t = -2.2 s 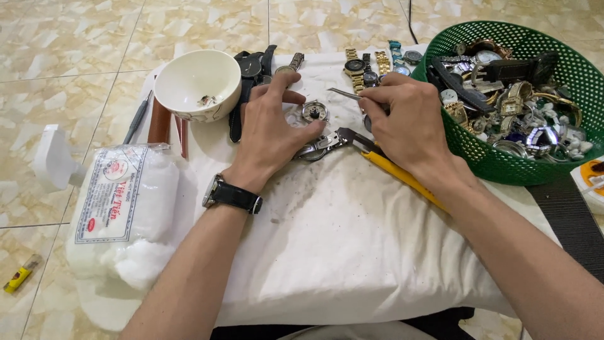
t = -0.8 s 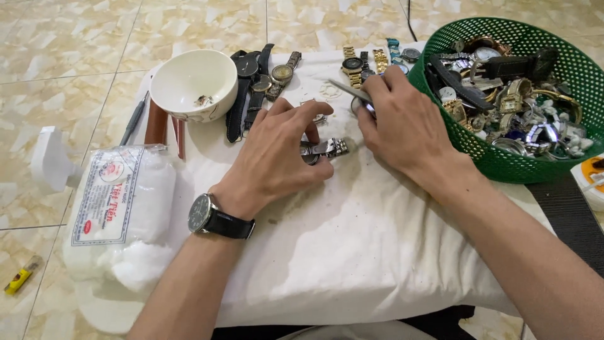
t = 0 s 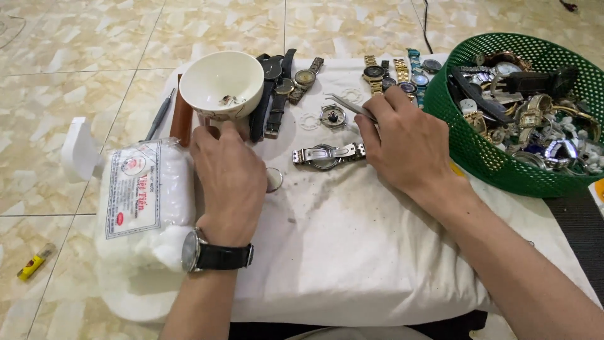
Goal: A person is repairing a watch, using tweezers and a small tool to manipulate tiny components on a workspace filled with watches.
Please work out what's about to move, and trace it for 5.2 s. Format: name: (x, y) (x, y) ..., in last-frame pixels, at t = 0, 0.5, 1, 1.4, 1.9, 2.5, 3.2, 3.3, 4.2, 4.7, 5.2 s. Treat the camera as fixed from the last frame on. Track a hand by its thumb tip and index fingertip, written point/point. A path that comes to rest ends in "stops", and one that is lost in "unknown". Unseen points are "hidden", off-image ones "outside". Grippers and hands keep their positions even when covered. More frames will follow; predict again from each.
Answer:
silver metal tweezers: (357, 108) (366, 105) (351, 116) (348, 113) (347, 117) (346, 121) (347, 121) (347, 122) (357, 118) stops
pink curved tweezers: hidden hidden (246, 143) (309, 103) (313, 107) (312, 110) (315, 110) (315, 110) (297, 109) (294, 118) (301, 120)
left hand: (240, 152)/(242, 138) (242, 157)/(222, 142) (249, 165)/(237, 153) (305, 124)/(306, 119) (309, 123)/(304, 120) (309, 124)/(306, 116) (310, 124)/(304, 120) (309, 126)/(304, 121) (300, 103)/(295, 98) (313, 117)/(305, 111) (310, 121)/(308, 117)
right hand: (362, 116)/(370, 114) (374, 112)/(373, 102) (361, 127)/(356, 116) (342, 127)/(341, 104) (328, 131)/(335, 111) (327, 132)/(338, 113) (323, 128)/(339, 112) (323, 129)/(340, 113) (364, 124)/(358, 118) (363, 116)/(358, 115) (368, 114)/(355, 115)

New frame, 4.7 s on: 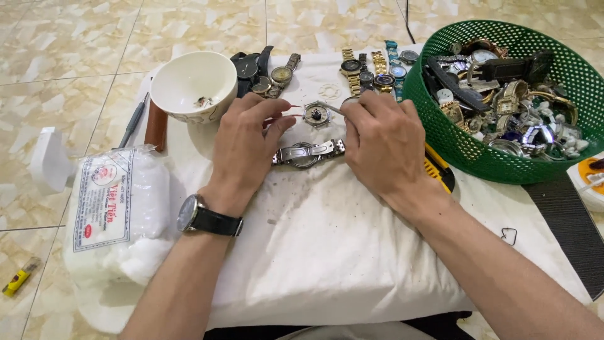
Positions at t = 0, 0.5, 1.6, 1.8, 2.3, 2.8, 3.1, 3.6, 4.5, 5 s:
pink curved tweezers: (276, 116) (283, 118) (289, 118) (288, 118) (290, 118) stops
left hand: (296, 115)/(288, 108) (294, 119)/(291, 114) (293, 118)/(292, 115) (294, 120)/(293, 115) (294, 119)/(293, 115) (294, 117)/(293, 115) (294, 117)/(293, 115) (295, 119)/(294, 116) stops

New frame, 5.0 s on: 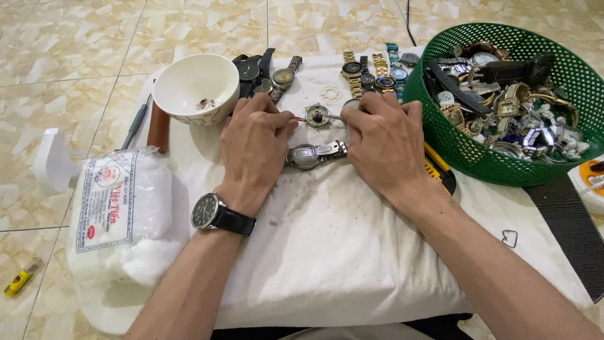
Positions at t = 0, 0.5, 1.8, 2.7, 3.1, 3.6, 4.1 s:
left hand: (293, 118)/(299, 117) (292, 118)/(298, 119) (293, 118)/(294, 119) (283, 118)/(290, 116) (283, 119)/(290, 116) (285, 114)/(290, 116) (282, 101)/(277, 102)

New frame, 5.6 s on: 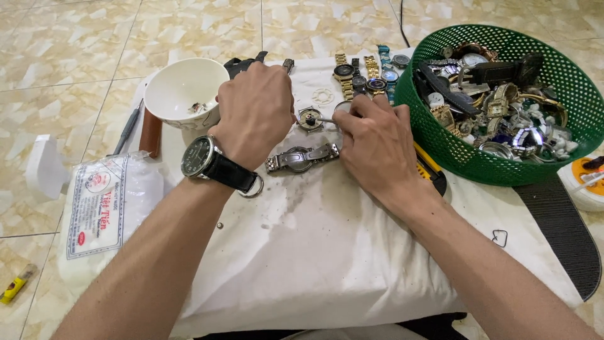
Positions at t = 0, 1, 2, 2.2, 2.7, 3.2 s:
left hand: (278, 104)/(273, 105) (270, 101)/(274, 116) (280, 118)/(278, 123) (274, 108)/(277, 117) (270, 107)/(274, 120) (277, 105)/(273, 110)

